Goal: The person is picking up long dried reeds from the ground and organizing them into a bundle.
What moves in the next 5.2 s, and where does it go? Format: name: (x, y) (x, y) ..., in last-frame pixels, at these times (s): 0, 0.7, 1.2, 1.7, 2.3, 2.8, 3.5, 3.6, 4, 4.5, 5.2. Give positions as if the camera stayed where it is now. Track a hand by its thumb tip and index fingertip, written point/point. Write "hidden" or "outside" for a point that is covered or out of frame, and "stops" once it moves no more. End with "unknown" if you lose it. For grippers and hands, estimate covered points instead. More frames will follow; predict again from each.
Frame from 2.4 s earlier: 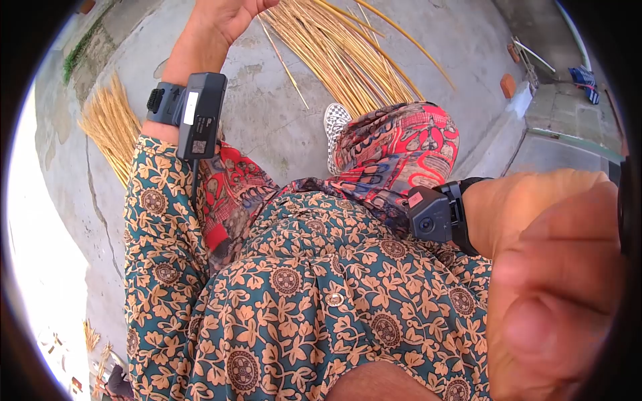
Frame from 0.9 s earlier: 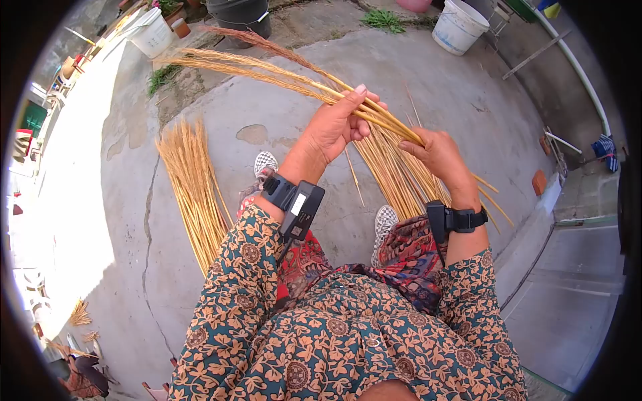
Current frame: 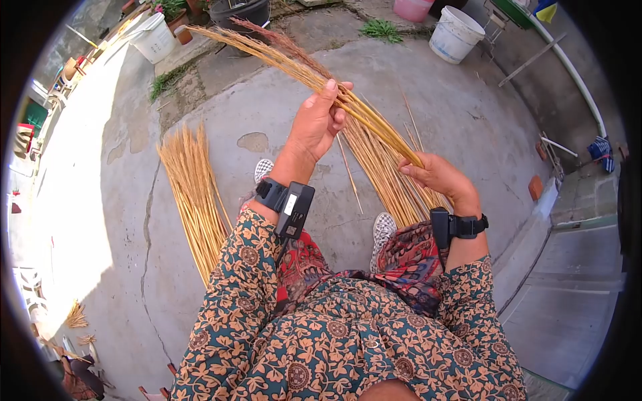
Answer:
small bunch of dried reeds: (339, 97) (356, 118) (358, 118) (317, 101) (170, 96) (99, 199) hidden hidden hidden hidden hidden
left hand: (334, 81)/(350, 89) (340, 92)/(343, 96) (311, 83)/(320, 96) (348, 91)/(360, 101) (138, 75)/(152, 69) (104, 187)/(111, 190) (198, 227)/(194, 229) (199, 207)/(198, 207) (340, 79)/(344, 76) (349, 100)/(355, 103) (379, 122)/(381, 130)
right hand: (402, 164)/(401, 164) (407, 147)/(413, 145) (416, 143)/(419, 141) (401, 132)/(406, 128) (384, 141)/(384, 125) (374, 159)/(373, 149) (395, 148)/(395, 139) (416, 127)/(415, 122) (471, 180)/(466, 177) (391, 223)/(391, 222) (376, 218)/(378, 218)

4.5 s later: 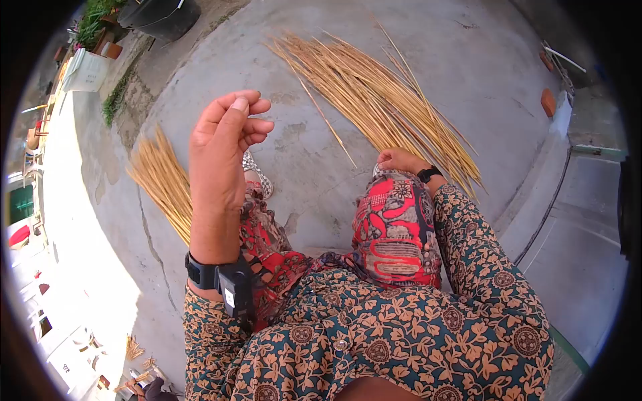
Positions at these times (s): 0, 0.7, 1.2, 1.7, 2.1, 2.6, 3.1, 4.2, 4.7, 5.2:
large bundle of dried reeds: (381, 105) (381, 105) (381, 105) (381, 105) (381, 105) (372, 111) (366, 116) (358, 99) (356, 111) (366, 110)
left hand: (238, 102)/(254, 94) (279, 124)/(294, 124) (291, 117)/(308, 120) (279, 96)/(294, 98) (298, 97)/(309, 99) (310, 141)/(320, 143) (296, 155)/(305, 155) (300, 166)/(310, 165) (304, 165)/(313, 166) (306, 164)/(316, 164)
right hand: (379, 168)/(379, 165) (363, 163)/(365, 161) (383, 159)/(384, 154) (415, 193)/(422, 192) (424, 179)/(427, 170) (423, 126)/(434, 113) (404, 119)/(422, 107) (398, 149)/(400, 120) (376, 154)/(391, 122) (395, 146)/(395, 121)

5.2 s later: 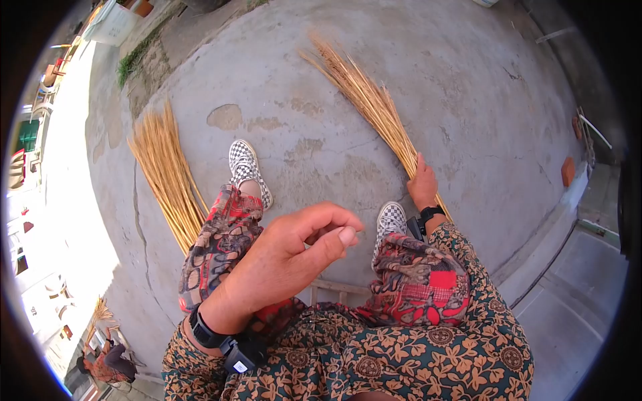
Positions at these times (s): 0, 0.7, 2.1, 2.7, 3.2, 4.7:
large bundle of dried reeds: (396, 138) (400, 141) (379, 146) (443, 116) (507, 193) (345, 98)
left hand: (350, 236)/(357, 230) (352, 229)/(359, 227) (395, 161)/(392, 162) (458, 128)/(442, 111) (567, 250)/(589, 170) (367, 91)/(358, 74)
right hand: (414, 178)/(421, 154) (409, 178)/(419, 160) (380, 185)/(381, 166) (424, 148)/(439, 125) (487, 187)/(535, 138) (400, 155)/(400, 97)

